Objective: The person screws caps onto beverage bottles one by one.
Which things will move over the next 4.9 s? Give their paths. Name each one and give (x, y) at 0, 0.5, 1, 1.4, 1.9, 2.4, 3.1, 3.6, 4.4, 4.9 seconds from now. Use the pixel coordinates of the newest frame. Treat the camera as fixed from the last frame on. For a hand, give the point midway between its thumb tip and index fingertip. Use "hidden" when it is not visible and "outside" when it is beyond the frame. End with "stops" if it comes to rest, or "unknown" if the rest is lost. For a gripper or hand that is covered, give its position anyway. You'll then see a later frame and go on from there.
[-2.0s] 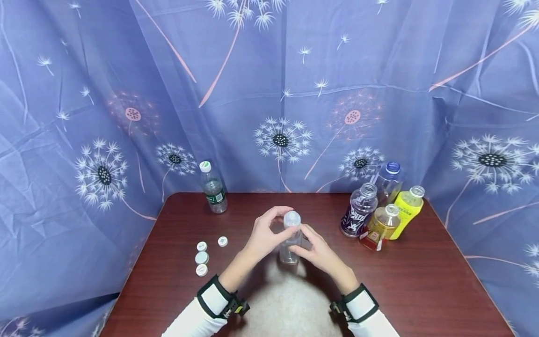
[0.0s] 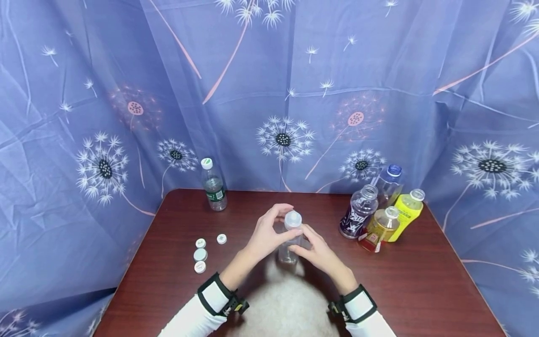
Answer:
left hand: (299, 220) (299, 220) (299, 219) (299, 220) (299, 219) (298, 220) (298, 220) (298, 219) (295, 220) (295, 232)

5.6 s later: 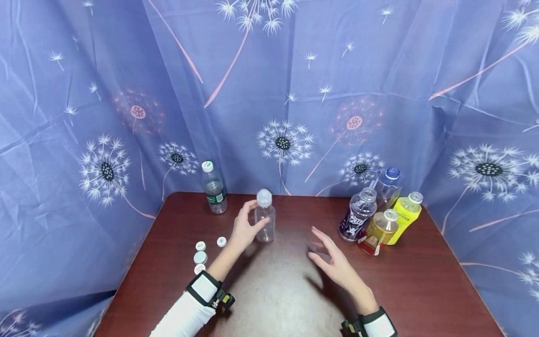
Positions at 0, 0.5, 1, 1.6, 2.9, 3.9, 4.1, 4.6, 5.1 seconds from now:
clear plastic bottle: (264, 219) (245, 198) (243, 195) (238, 192) stops
translucent bottle cap: (264, 197) (242, 176) (240, 174) (234, 171) stops
tea bottle with amber and red label: (378, 232) (378, 232) (378, 232) (378, 232) (378, 232) (379, 230) (379, 231) (377, 236) (347, 246)
left hand: (266, 210) (244, 190) (245, 185) (236, 183) (281, 249) (276, 251) (275, 252) (272, 251) (269, 251)
right hand: (314, 242) (325, 249) (324, 247) (323, 243) (330, 251) (396, 223) (393, 222) (389, 228) (356, 240)

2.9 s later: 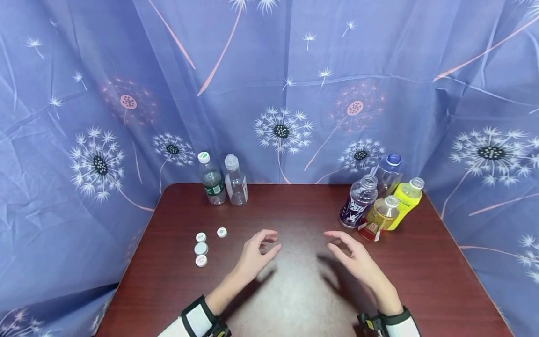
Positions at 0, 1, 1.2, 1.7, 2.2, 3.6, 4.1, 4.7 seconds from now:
tea bottle with amber and red label: (379, 219) (380, 219) (379, 219) (377, 224) (347, 235) (288, 246) stops
left hand: (282, 240) (277, 242) (275, 243) (273, 242) (270, 242) (269, 247) (242, 225) (230, 230)
right hand: (331, 241) (397, 211) (394, 210) (390, 216) (357, 228) (290, 239) stops

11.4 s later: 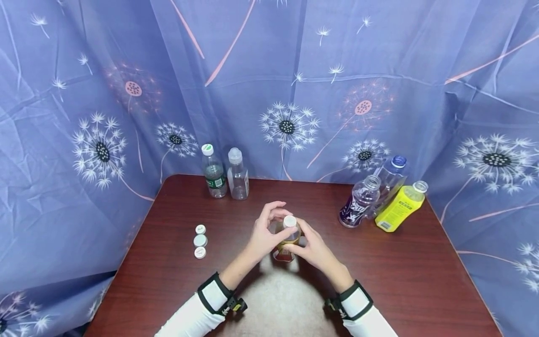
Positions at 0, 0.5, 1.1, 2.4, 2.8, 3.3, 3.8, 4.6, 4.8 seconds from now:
tea bottle with amber and red label: (287, 241) (287, 239) (286, 240) (287, 240) (278, 222) (265, 196) (257, 186) (256, 183) (257, 182)
small white bottle cap: (290, 221) (290, 219) (290, 220) (289, 221) (280, 202) (266, 178) (258, 166) stops
left hand: (293, 217) (291, 221) (298, 220) (275, 225) (261, 227) (256, 233) (253, 235) (255, 235) (258, 235)
right hand: (289, 232) (289, 232) (289, 232) (290, 234) (282, 216) (269, 192) (262, 182) (268, 186) (280, 193)

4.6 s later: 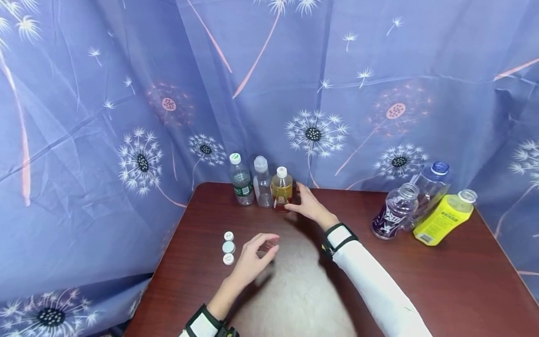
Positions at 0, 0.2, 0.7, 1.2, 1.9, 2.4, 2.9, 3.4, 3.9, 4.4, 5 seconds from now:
bright yellow bottle: (444, 218) (444, 218) (444, 218) (444, 218) (444, 218) (444, 218) (444, 218) (444, 218) (439, 229) (414, 249) (354, 251)
left hand: (281, 243) (284, 244) (292, 250) (298, 253) (297, 252) (296, 253) (293, 251) (292, 251) (291, 250) (289, 250) (285, 252)
right hand: (294, 193) (306, 201) (328, 245) (337, 261) (359, 252) (367, 254) unknown

